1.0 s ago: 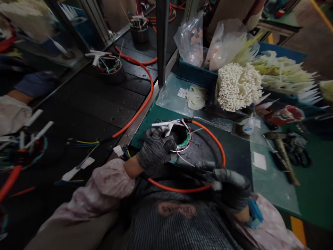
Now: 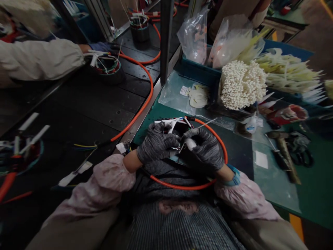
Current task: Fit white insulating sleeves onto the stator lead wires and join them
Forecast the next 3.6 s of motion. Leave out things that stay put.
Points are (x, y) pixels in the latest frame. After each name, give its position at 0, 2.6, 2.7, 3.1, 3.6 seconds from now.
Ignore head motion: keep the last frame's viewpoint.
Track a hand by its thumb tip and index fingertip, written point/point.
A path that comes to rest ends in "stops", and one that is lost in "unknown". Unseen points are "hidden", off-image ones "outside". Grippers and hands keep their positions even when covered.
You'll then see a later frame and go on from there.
stator with white-sleeved leads and orange cable: (177, 135) (179, 148) (178, 148) (178, 149) (183, 147)
thin white cable tie: (181, 149) (180, 180) (180, 181) (180, 181) (186, 178)
thin white cable tie: (205, 124) (196, 164) (193, 163) (188, 160) (194, 152)
right hand: (187, 140)/(184, 137) (186, 170)/(187, 162) (185, 169)/(187, 163) (185, 167)/(183, 160) (197, 166)/(196, 157)

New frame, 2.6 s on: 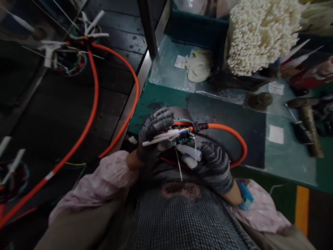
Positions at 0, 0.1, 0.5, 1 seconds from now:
thin white cable tie: (196, 147) (193, 146) (187, 144) (194, 135)
right hand: (185, 154)/(186, 146) (184, 154)/(186, 147) (184, 152)/(182, 145) (197, 150)/(195, 140)

